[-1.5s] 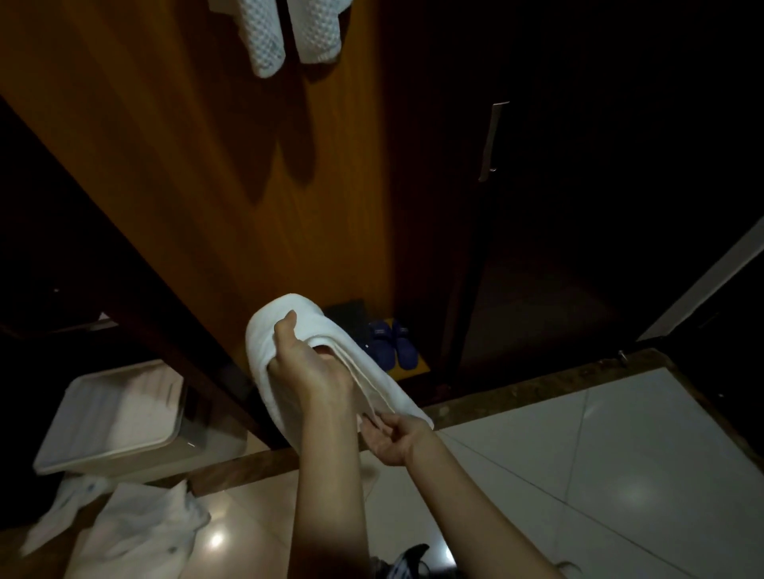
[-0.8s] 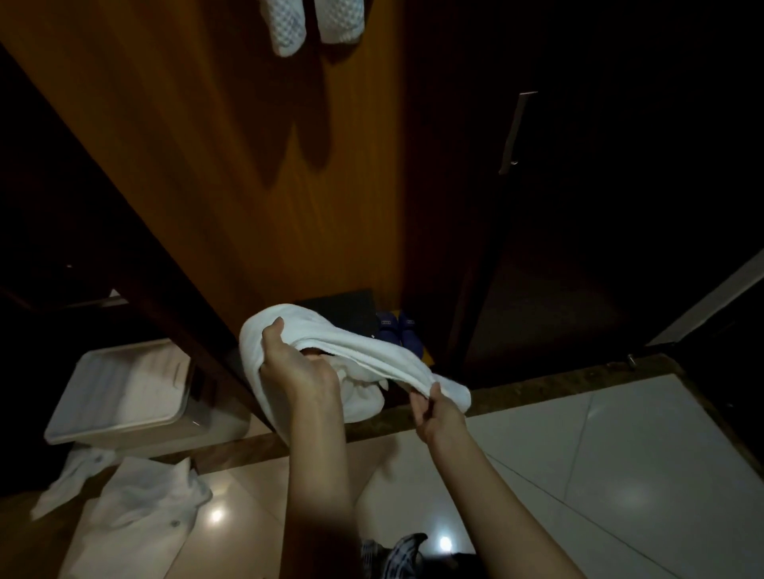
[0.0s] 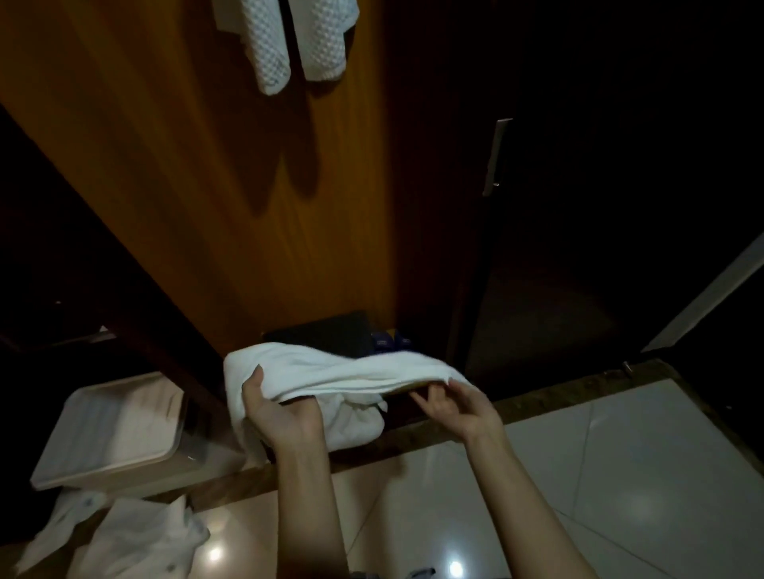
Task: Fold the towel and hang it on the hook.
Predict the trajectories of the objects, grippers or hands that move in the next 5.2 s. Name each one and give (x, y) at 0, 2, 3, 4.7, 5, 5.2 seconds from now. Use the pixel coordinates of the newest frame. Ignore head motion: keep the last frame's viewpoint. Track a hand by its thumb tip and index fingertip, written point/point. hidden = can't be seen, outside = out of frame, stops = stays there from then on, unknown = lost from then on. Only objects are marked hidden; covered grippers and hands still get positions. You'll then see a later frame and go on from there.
smooth white towel: (340, 371) (349, 252) outside hidden hidden hidden
left hand: (268, 366)/(269, 355) (226, 272)/(241, 266) outside unknown
right hand: (438, 384)/(435, 374) (454, 238)/(450, 252) outside unknown

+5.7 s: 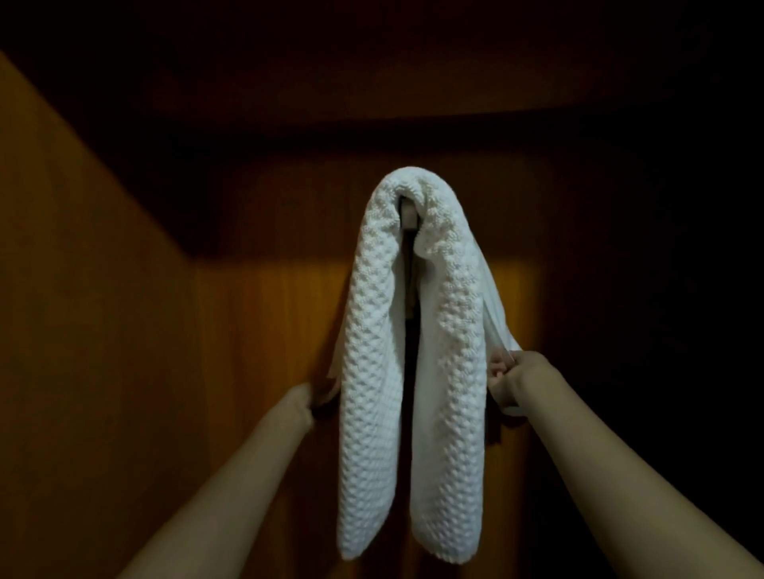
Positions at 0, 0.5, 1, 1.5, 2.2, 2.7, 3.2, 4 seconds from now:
smooth white towel: (494, 310) (509, 377) stops
left hand: (335, 382)/(351, 388) (272, 518)/(258, 513) unknown
right hand: (505, 363)/(503, 356) (472, 441)/(472, 449) outside unknown

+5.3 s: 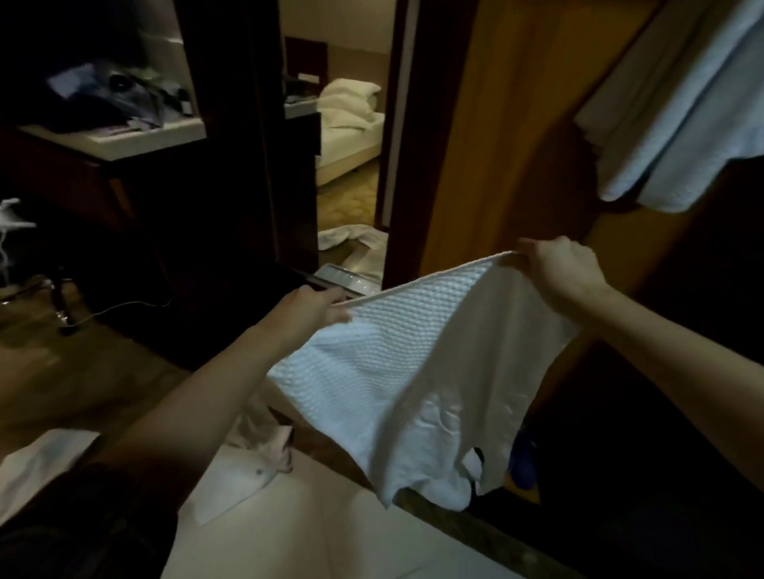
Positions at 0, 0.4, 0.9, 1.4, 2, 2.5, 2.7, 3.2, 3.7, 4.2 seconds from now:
white waffle-textured towel: (430, 370) (497, 383) (535, 406) (562, 436) (591, 474) (586, 472) (556, 469) (555, 444) (596, 473) (577, 471)
left hand: (350, 316)/(344, 301) (399, 294)/(387, 302) (486, 277)/(474, 270) (671, 304)/(665, 301) (693, 347)/(714, 338) (682, 391)/(688, 364) (666, 376)/(674, 367) (671, 336)/(684, 338) (680, 345)/(709, 355) (689, 353)/(720, 362)
right hand: (509, 248)/(513, 248) (632, 246)/(642, 276) outside/(752, 326) (697, 391)/(696, 361) (731, 370)/(758, 395) (703, 370)/(734, 401) (647, 386)/(687, 379) (679, 350)/(693, 363) (709, 357)/(720, 372) (705, 364)/(707, 371)

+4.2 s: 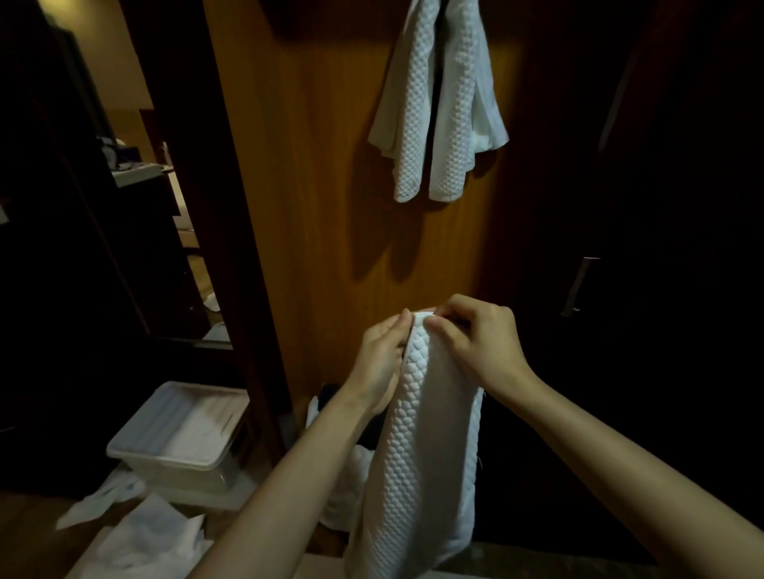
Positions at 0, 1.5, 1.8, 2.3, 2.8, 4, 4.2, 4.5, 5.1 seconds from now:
white waffle-textured towel: (424, 448) (383, 422) (409, 417) (422, 405) (425, 435) (446, 474) (436, 478) (416, 481) (400, 483)
left hand: (412, 309)/(440, 310) (331, 320)/(338, 307) (319, 319)/(327, 311) (352, 298)/(361, 295) (373, 351)/(393, 341) (397, 405)/(449, 383) (401, 408)/(430, 369) (404, 405)/(418, 363) (408, 388)/(409, 362)
right hand: (426, 314)/(430, 320) (466, 331)/(481, 322) (476, 302)/(474, 312) (504, 290)/(508, 296) (488, 319)/(494, 329) (500, 374)/(491, 368) (483, 381)/(478, 376) (429, 390)/(435, 397) (432, 407)/(408, 395)

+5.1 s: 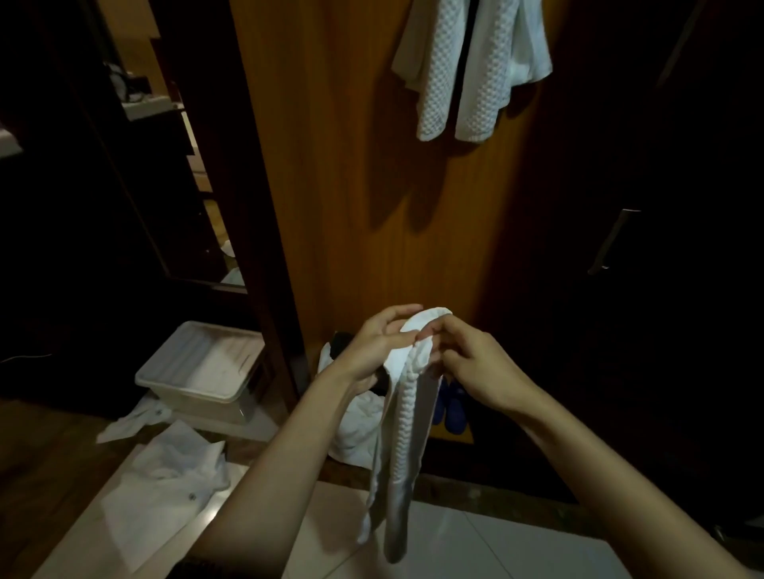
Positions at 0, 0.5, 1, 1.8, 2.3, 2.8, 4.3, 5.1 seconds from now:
white waffle-textured towel: (406, 424) (419, 438) (437, 447) (426, 421) (430, 436) (453, 395) (442, 322) (462, 292)
left hand: (420, 334)/(422, 309) (376, 300)/(442, 321) (412, 341)/(441, 348) (425, 331)/(449, 332) (435, 354)/(440, 325) (444, 338)/(449, 310) (430, 241)/(420, 249) (448, 131)/(417, 168)
right hand: (443, 353)/(419, 340) (404, 358)/(411, 339) (442, 345)/(449, 343) (443, 336)/(448, 337) (446, 339)/(461, 331) (499, 342)/(508, 319) (433, 342)/(454, 310) (434, 349)/(435, 347)

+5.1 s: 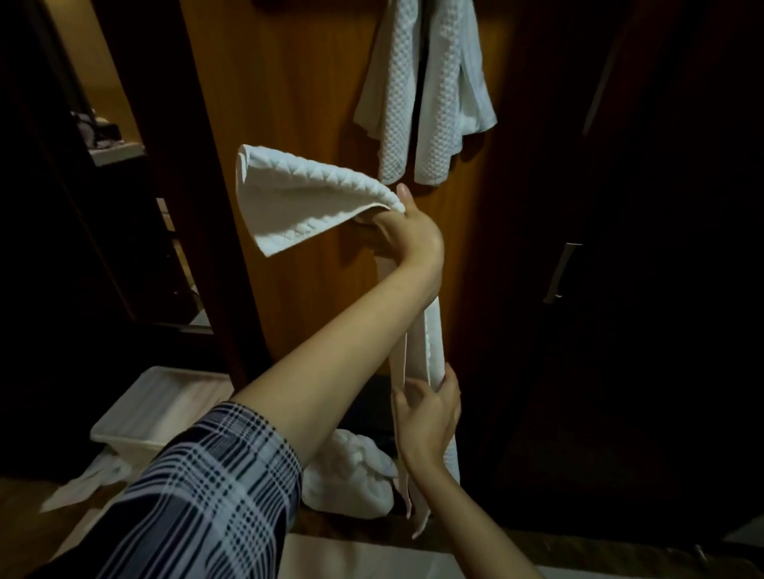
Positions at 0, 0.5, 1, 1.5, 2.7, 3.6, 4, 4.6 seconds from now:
white waffle-textured towel: (420, 328) (402, 341) (404, 348) (400, 337) (379, 336) (401, 377) (392, 364) (382, 380)
left hand: (396, 182)/(372, 213) (386, 186)/(352, 197) (367, 211)/(348, 215) (386, 200)/(380, 208) (327, 222)/(302, 228) (387, 353)/(405, 372) (371, 354)/(376, 364) (357, 365)/(362, 369)
right hand: (398, 385)/(400, 382) (417, 419)/(413, 416) (412, 418)/(408, 428) (402, 419)/(403, 425) (427, 411)/(427, 394) (438, 400)/(433, 402) (458, 462)/(448, 494) (431, 451)/(427, 451)

